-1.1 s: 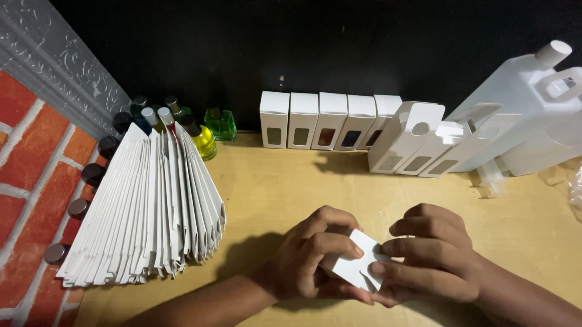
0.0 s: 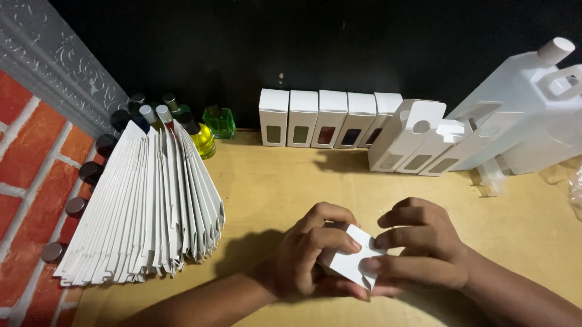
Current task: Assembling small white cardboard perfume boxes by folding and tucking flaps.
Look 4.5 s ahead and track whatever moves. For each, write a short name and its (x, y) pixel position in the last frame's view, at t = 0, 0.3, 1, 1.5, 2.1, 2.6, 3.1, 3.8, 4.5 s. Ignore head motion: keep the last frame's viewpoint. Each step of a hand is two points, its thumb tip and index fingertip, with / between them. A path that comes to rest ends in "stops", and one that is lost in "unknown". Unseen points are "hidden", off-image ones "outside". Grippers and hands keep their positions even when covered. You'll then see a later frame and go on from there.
small white cardboard perfume box with window: (352, 257) (354, 260) (351, 256) (358, 269) (358, 270) (358, 266) (330, 223) (352, 235) (341, 220)
left hand: (363, 299)/(350, 245) (365, 305)/(354, 249) (352, 287)/(354, 245) (363, 310)/(365, 264) (367, 312)/(363, 262) (366, 301)/(363, 256) (310, 227)/(323, 199) (341, 258)/(341, 226) (338, 246)/(331, 189)
right hand: (365, 286)/(369, 262) (387, 271)/(381, 244) (373, 274)/(354, 201) (375, 287)/(329, 199) (371, 283)/(321, 216) (376, 268)/(325, 208) (363, 272)/(346, 177) (358, 257)/(379, 235) (354, 261)/(382, 203)

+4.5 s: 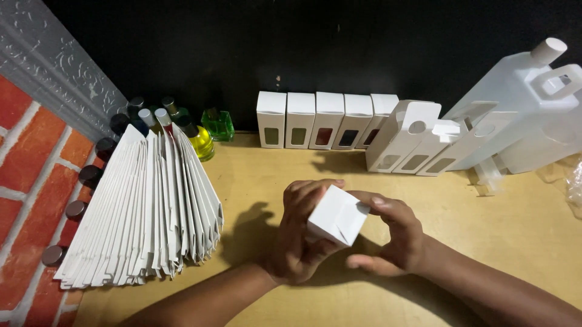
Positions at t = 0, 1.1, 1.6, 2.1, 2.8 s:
small white cardboard perfume box with window: (336, 221) (342, 241) (345, 240) (354, 239) (331, 234)
left hand: (333, 247)/(326, 190) (339, 267)/(343, 208) (347, 268)/(349, 204) (362, 265)/(344, 219) (326, 198)/(325, 164)
right hand: (351, 261)/(378, 203) (359, 265)/(361, 209) (363, 255)/(363, 210) (382, 257)/(376, 250) (361, 240)/(355, 212)

